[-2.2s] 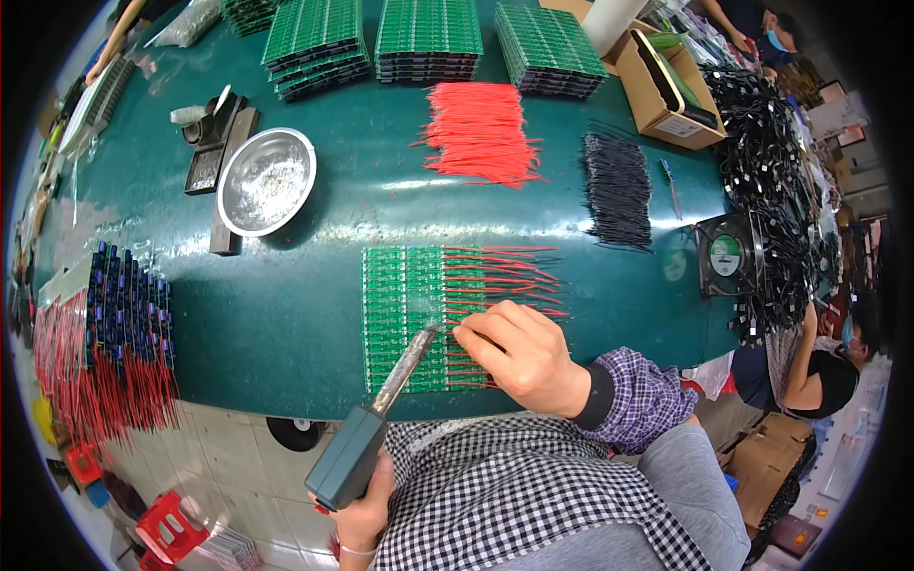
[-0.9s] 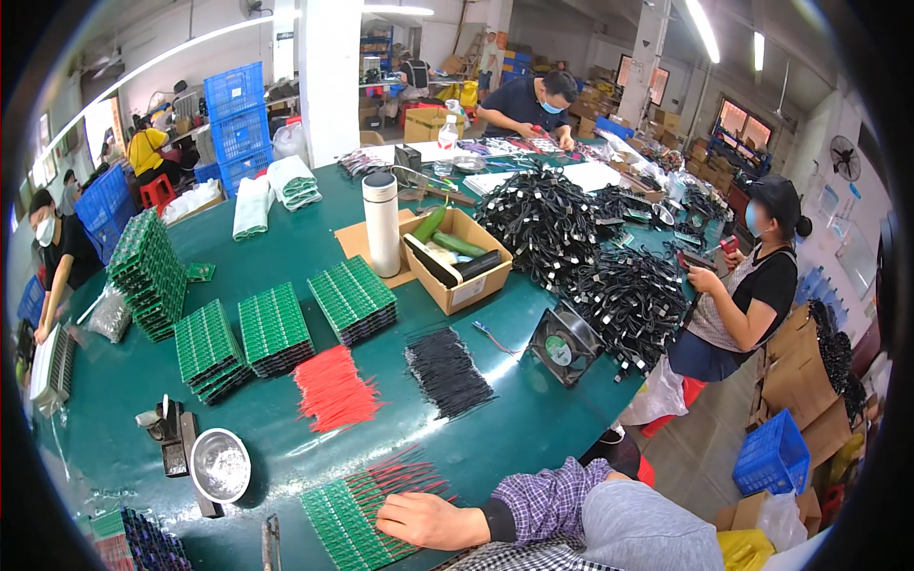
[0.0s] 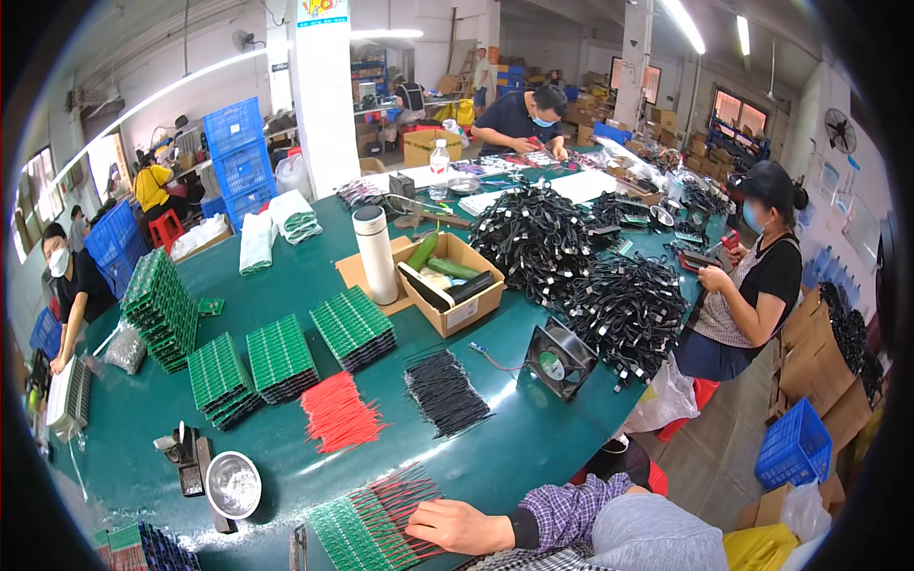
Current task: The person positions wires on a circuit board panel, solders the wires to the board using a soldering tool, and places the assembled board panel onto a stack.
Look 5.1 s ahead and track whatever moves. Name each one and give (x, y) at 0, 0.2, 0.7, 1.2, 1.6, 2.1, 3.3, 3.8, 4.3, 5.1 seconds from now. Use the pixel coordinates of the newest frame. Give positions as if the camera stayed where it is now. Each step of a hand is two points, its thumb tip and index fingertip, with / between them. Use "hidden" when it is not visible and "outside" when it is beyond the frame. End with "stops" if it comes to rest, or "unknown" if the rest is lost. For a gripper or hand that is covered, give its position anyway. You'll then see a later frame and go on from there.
dark green soldering gun: (299, 551) (300, 556) outside outside outside outside outside outside outside outside
right hand: (426, 538)/(410, 530) (428, 539)/(412, 531) (436, 532)/(420, 527) (441, 529)/(427, 525) (441, 497)/(433, 495) (357, 460)/(350, 458) (454, 414)/(449, 407) (472, 428)/(416, 372) (466, 419)/(406, 358) (459, 415)/(414, 362)

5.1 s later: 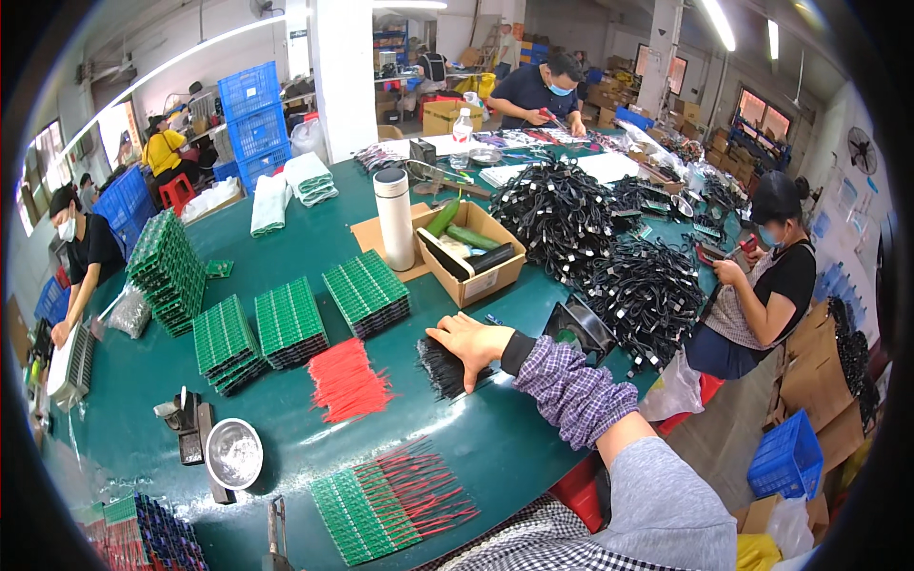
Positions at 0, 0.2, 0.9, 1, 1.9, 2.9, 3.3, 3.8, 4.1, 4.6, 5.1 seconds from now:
dark green soldering gun: (277, 548) (276, 548) (273, 539) (275, 538) (272, 497) hidden hidden (266, 546) (271, 567) stops
pile of short black wires: (447, 363) (448, 369) (442, 369) (440, 366) (429, 359) (432, 366) (432, 365) (438, 363) stops
left hand: outside outside outside outside/(298, 570) (297, 569)/outside (287, 565)/outside (294, 565)/outside outside outside stops
right hand: (470, 389)/(428, 332) (471, 390)/(440, 344) (458, 362)/(445, 350) (456, 359)/(443, 348) (448, 360)/(430, 347) (454, 385)/(418, 350) (450, 381)/(415, 351) (459, 381)/(419, 342) (462, 384)/(420, 340) (466, 389)/(419, 337) (468, 393)/(418, 337)

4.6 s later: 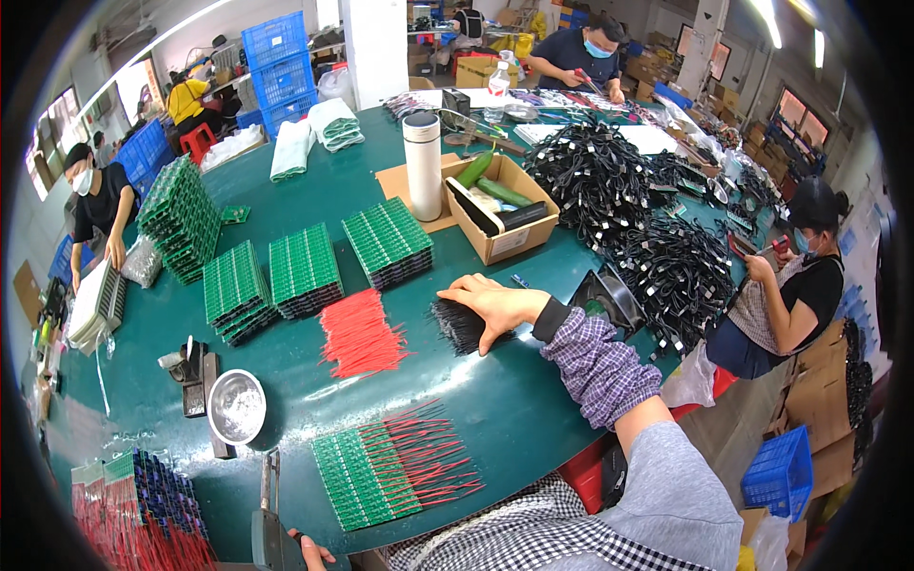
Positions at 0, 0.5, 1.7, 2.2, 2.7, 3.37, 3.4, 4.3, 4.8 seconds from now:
right hand: (485, 351)/(441, 293) (486, 356)/(440, 293) (486, 353)/(445, 292) (487, 355)/(444, 293) (384, 372)/(351, 292) (382, 366)/(349, 301) (383, 366)/(350, 302) (368, 352)/(349, 325) (376, 375)/(343, 313)

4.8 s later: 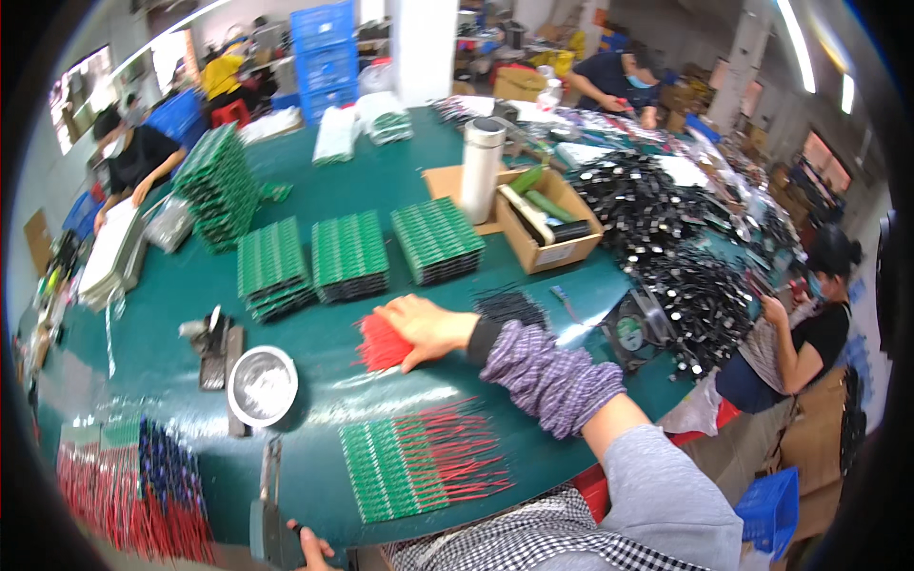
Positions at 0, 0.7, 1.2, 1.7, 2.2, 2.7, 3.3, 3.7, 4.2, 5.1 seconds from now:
dark green soldering gun: (267, 520) (266, 463) (274, 481) (283, 500) (293, 520) (309, 548) (310, 567) (320, 567) (316, 564) (338, 569)
pile of short red wires: (386, 341) (373, 343) (366, 344) (393, 334) stops
left hand: (306, 527)/(289, 524) (300, 524)/(288, 522) (294, 524)/(275, 519) (312, 521)/(302, 522) (336, 527)/(322, 523) (349, 552)/(317, 542) outside/(305, 558) outside/(321, 561) outside/(320, 557) outside/(337, 560)
right hand: (405, 371)/(378, 306) (395, 368)/(368, 305) (387, 375)/(355, 307) (428, 292)/(463, 222) (554, 330)/(553, 321) (506, 326)/(506, 322) (512, 322)/(515, 319) (477, 387)/(471, 382) (517, 338)/(511, 329) (457, 440)/(443, 433)

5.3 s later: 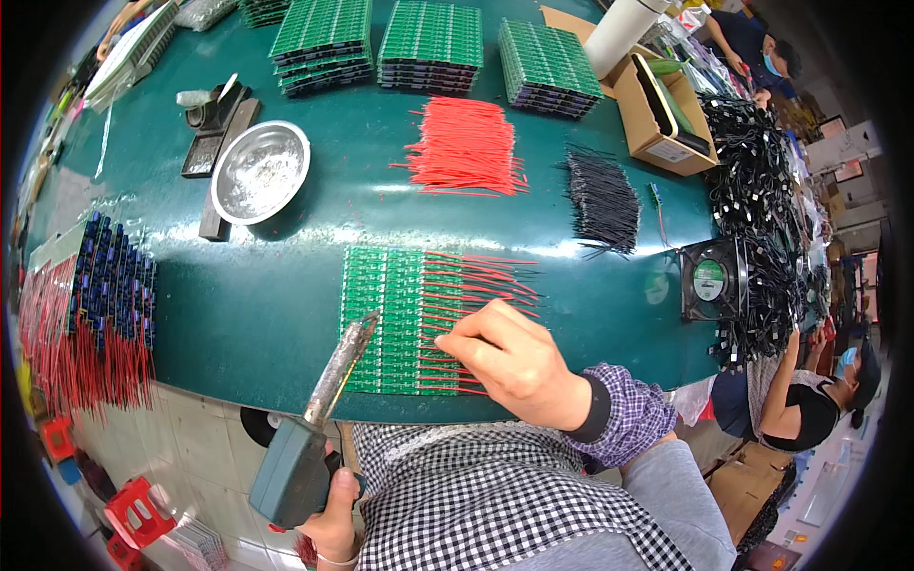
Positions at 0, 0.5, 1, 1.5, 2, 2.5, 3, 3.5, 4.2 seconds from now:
dark green soldering gun: (297, 455) (344, 459) (351, 457) (340, 466) (341, 466) (350, 466) (342, 473) (342, 474) (352, 471)
small bunch of black wires: (440, 341) (434, 345) (433, 347) (433, 347) (432, 352) (432, 356) (433, 354) (432, 357) (432, 363)
left hand: (340, 472)/(300, 441) (369, 475)/(352, 467) (375, 473)/(359, 466) (368, 479)/(351, 469) (370, 481)/(352, 472) (374, 482)/(358, 472) stops
right hand: (467, 355)/(450, 339) (455, 363)/(437, 345) (454, 362)/(436, 345) (453, 364)/(437, 345) (452, 368)/(439, 351) (453, 373)/(439, 355) (452, 374)/(437, 353) (450, 372)/(438, 356) (454, 379)/(438, 360)

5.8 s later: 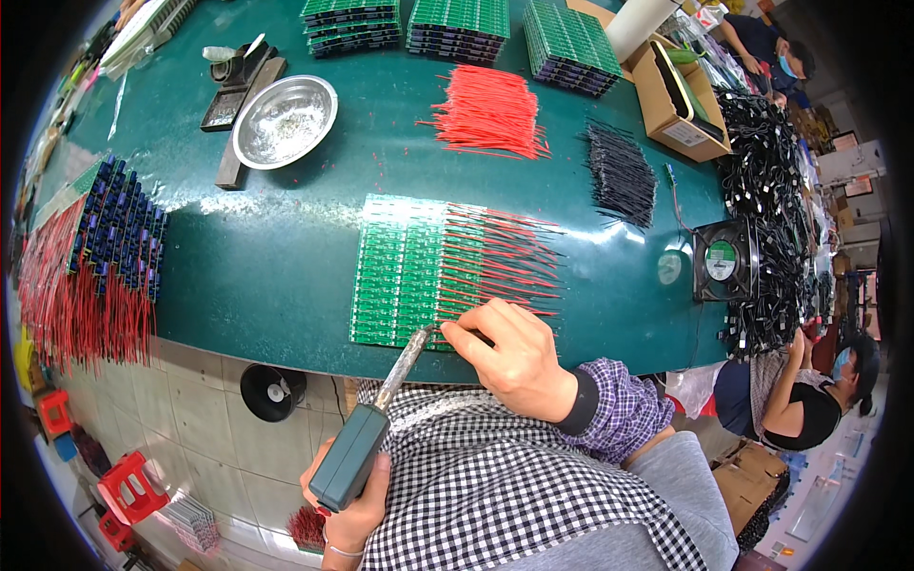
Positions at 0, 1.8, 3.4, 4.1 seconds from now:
dark green soldering gun: (358, 440) (336, 453) (131, 516) (326, 459)
small bunch of black wires: (447, 328) (446, 335) hidden (452, 352)
left hand: (380, 460)/(364, 447) (363, 466)/(345, 450) (100, 483)/(59, 443) (355, 476)/(325, 447)
right hand: (468, 345)/(452, 326) (464, 350)/(453, 337) (611, 216)/(611, 211) (454, 357)/(456, 349)

